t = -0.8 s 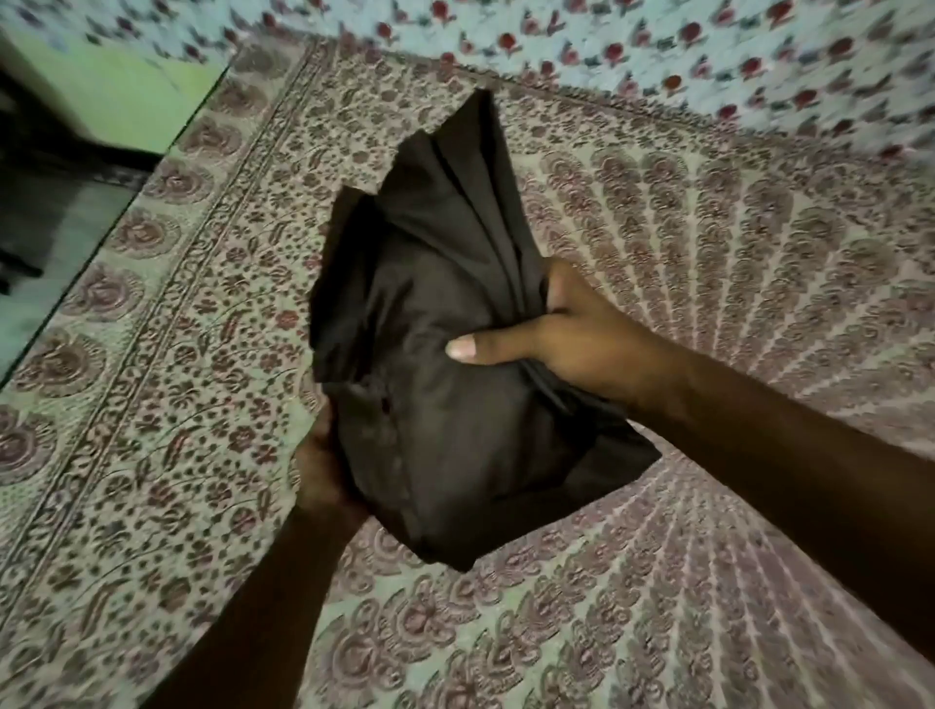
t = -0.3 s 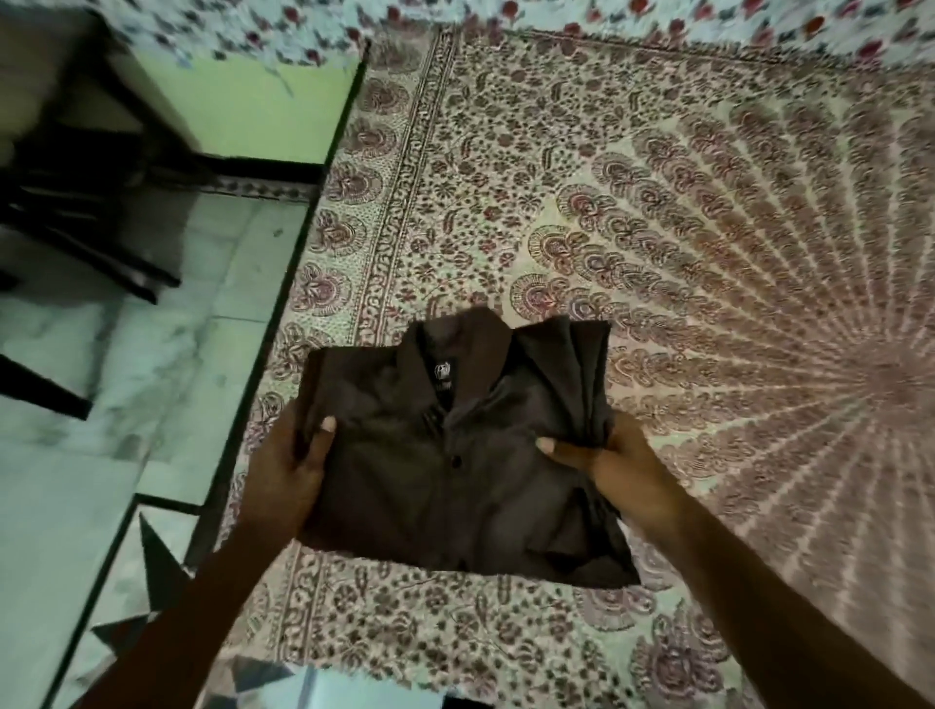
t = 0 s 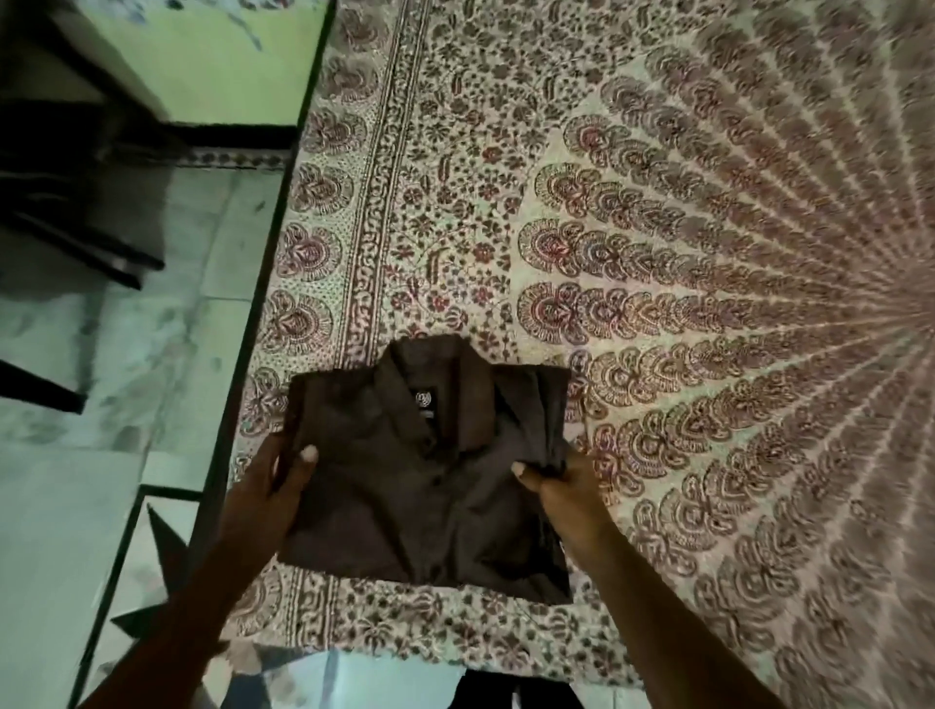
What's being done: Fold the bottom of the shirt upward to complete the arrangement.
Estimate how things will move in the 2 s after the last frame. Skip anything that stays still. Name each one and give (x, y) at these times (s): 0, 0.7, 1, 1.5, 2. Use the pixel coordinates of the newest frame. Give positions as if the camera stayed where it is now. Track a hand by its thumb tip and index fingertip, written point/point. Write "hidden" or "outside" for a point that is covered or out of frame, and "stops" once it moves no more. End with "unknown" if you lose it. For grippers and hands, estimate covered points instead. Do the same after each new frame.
dark brown collared shirt: (427, 471) (417, 494) stops
left hand: (328, 449)/(298, 424) (294, 542)/(269, 506) (310, 472)/(280, 435) (297, 427)/(286, 417) (362, 539)/(347, 420)
right hand: (515, 465)/(518, 434) (514, 562)/(560, 505) (535, 472)/(577, 453) (523, 421)/(541, 403) (475, 493)/(512, 442)

